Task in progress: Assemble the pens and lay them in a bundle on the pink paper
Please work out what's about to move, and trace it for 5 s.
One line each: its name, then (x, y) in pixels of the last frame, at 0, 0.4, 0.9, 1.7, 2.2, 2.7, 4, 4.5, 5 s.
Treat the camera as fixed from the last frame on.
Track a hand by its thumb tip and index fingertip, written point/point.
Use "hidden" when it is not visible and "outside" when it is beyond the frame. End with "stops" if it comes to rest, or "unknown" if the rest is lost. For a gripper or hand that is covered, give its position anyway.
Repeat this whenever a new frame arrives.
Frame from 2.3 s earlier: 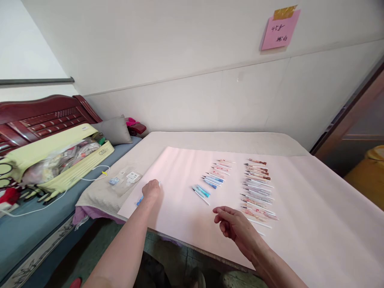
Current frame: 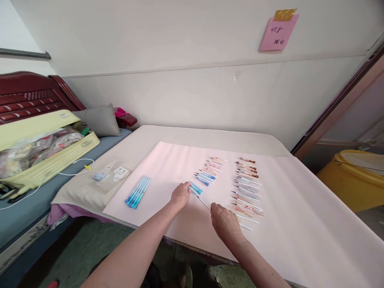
pale blue pen front barrel: (191, 190) (192, 190) (184, 186) (187, 188) (187, 187) (187, 188) (190, 190) stops
white pen refill: (204, 203) (204, 203) (195, 201) (196, 200) (196, 198) (196, 199) (199, 200) stops
left hand: (189, 190)/(191, 186) (188, 190)/(191, 188) (187, 190)/(186, 189) (193, 191)/(191, 190) (194, 191)/(192, 190) (195, 190)/(193, 190) (197, 190)/(196, 192) (198, 193)/(196, 197) (199, 194)/(198, 197)
right hand: (215, 210)/(213, 213) (215, 210)/(212, 212) (205, 207)/(203, 210) (207, 207)/(204, 211) stops

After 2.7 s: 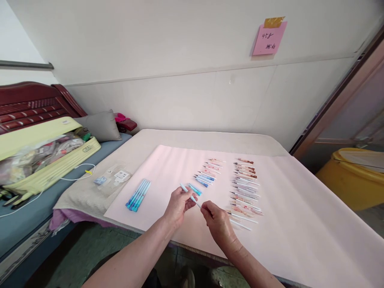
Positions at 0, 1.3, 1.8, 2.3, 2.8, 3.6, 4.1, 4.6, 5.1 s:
pale blue pen front barrel: (185, 190) (188, 191) (188, 193) (189, 194) (187, 192) (192, 194) (186, 197) (162, 178) (158, 178)
white pen refill: (194, 200) (197, 201) (197, 204) (197, 204) (197, 203) (200, 205) (195, 205) (171, 181) (167, 179)
left hand: (194, 191)/(192, 192) (195, 191)/(194, 193) (197, 194)/(194, 198) (198, 195)/(197, 198) (193, 194)/(192, 193) (202, 199)/(202, 202) (194, 195)/(193, 197) (168, 177)/(167, 177) (164, 176)/(163, 176)
right hand: (204, 209)/(202, 213) (206, 208)/(205, 212) (204, 210)/(203, 215) (204, 210)/(203, 215) (206, 210)/(205, 213) (203, 211)/(206, 214) (203, 208)/(205, 213) (203, 202)/(201, 198) (195, 196)/(196, 196)

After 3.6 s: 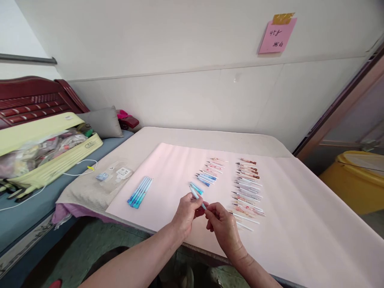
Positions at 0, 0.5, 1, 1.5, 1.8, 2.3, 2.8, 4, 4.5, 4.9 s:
pale blue pen front barrel: (194, 193) (188, 195) (162, 176) (156, 175) (157, 176) (165, 178) (170, 179) (180, 182) (173, 180) (173, 182)
teal pen rear barrel: (197, 189) (197, 189) (197, 189) (193, 189) (199, 196) (212, 212) (217, 210) (205, 206) (213, 201) (207, 205)
white pen refill: (202, 204) (196, 203) (162, 179) (147, 178) (148, 180) (168, 180) (178, 180) (189, 188) (181, 185) (178, 190)
left hand: (204, 197)/(204, 201) (196, 194)/(195, 195) (170, 174)/(169, 175) (166, 173)/(165, 174) (168, 174)/(166, 174) (172, 177)/(171, 177) (176, 179)/(175, 179) (188, 184)/(186, 186) (179, 180)/(177, 181) (179, 185)/(176, 185)
right hand: (205, 209)/(207, 213) (205, 206)/(207, 212) (204, 201)/(202, 197) (197, 195)/(197, 194) (201, 200)/(201, 205) (209, 210)/(208, 208) (215, 208)/(213, 206) (217, 214)/(212, 215) (224, 206)/(223, 209) (219, 210)/(216, 211)

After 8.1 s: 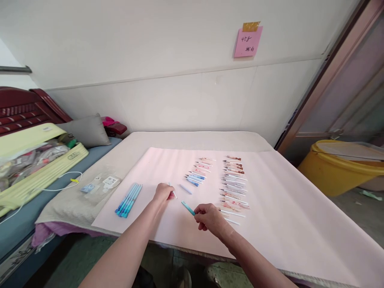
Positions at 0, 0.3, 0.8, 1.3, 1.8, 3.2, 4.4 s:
teal pen rear barrel: (189, 209) (190, 206) (192, 204) (194, 202) (200, 199) (193, 202) (193, 203)
white pen refill: (174, 194) (181, 194) (183, 193) hidden hidden hidden hidden
left hand: (176, 190)/(173, 190) (181, 188)/(179, 188) (182, 190)/(181, 190) (183, 191)/(181, 190) (186, 191)/(184, 189) (179, 185)/(177, 184) (183, 187)/(182, 188)
right hand: (198, 218)/(195, 218) (198, 216)/(195, 216) (199, 213)/(196, 214) (203, 208)/(199, 211) (202, 203)/(200, 202) (197, 207)/(197, 211) (197, 209)/(198, 214)

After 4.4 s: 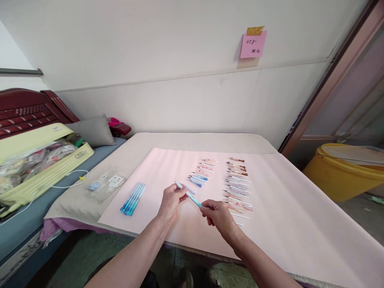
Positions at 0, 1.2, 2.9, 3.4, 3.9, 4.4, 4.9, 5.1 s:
pale blue pen front barrel: (180, 186) (179, 184) hidden (144, 192) stops
teal pen rear barrel: (197, 203) (198, 205) hidden (136, 209) stops
lavender pen front barrel: (190, 190) (190, 190) (190, 190) (191, 191) (188, 191) (184, 191) (180, 191) (177, 188)
blue pen rear barrel: (196, 183) (196, 183) (196, 183) (196, 183) (196, 183) (193, 185) (198, 200) (198, 196)
left hand: (188, 187)/(186, 188) (183, 183)/(185, 186) (148, 191)/(148, 189) (190, 195)/(193, 189) (190, 194)/(189, 193) (183, 190)/(180, 187) stops
right hand: (201, 209)/(203, 214) (201, 215)/(198, 203) (208, 214)/(204, 210) (207, 206)/(205, 209) (202, 189)/(200, 188) (196, 189)/(196, 190) (201, 205)/(202, 209) (202, 202)/(201, 204)

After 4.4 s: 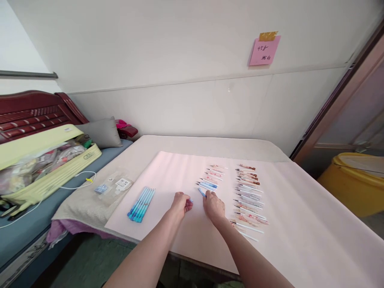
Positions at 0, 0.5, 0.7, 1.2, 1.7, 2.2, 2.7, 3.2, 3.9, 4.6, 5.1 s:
lavender pen front barrel: (197, 201) (193, 201) (191, 199) (193, 196) (192, 193) (182, 196) (171, 192) (161, 190) (162, 190) (169, 196) (169, 199)
blue pen rear barrel: (202, 193) (210, 210) (210, 206) (206, 214) (205, 213) (206, 211) (206, 204) (206, 204) hidden hidden hidden
white pen refill: (206, 186) (206, 186) (206, 186) (206, 186) (206, 186) (206, 186) (206, 186) (204, 189) (189, 200) stops
left hand: (191, 198)/(188, 194) (192, 198)/(190, 197) (191, 198)/(188, 197) (194, 198)/(193, 197) (194, 197)/(194, 197) (183, 196)/(182, 196) (179, 192)/(177, 191) (174, 189)/(172, 188) (173, 187)/(172, 186) (188, 195)/(188, 194) (185, 197)/(182, 195)
right hand: (206, 197)/(205, 197) (213, 216)/(214, 220) (215, 213)/(214, 215) (210, 219)/(208, 219) (212, 220)/(208, 220) (213, 215)/(210, 218) (217, 194)/(214, 193) (212, 194)/(212, 194) (200, 208)/(202, 212) (194, 202)/(196, 208) (193, 199)/(198, 205)

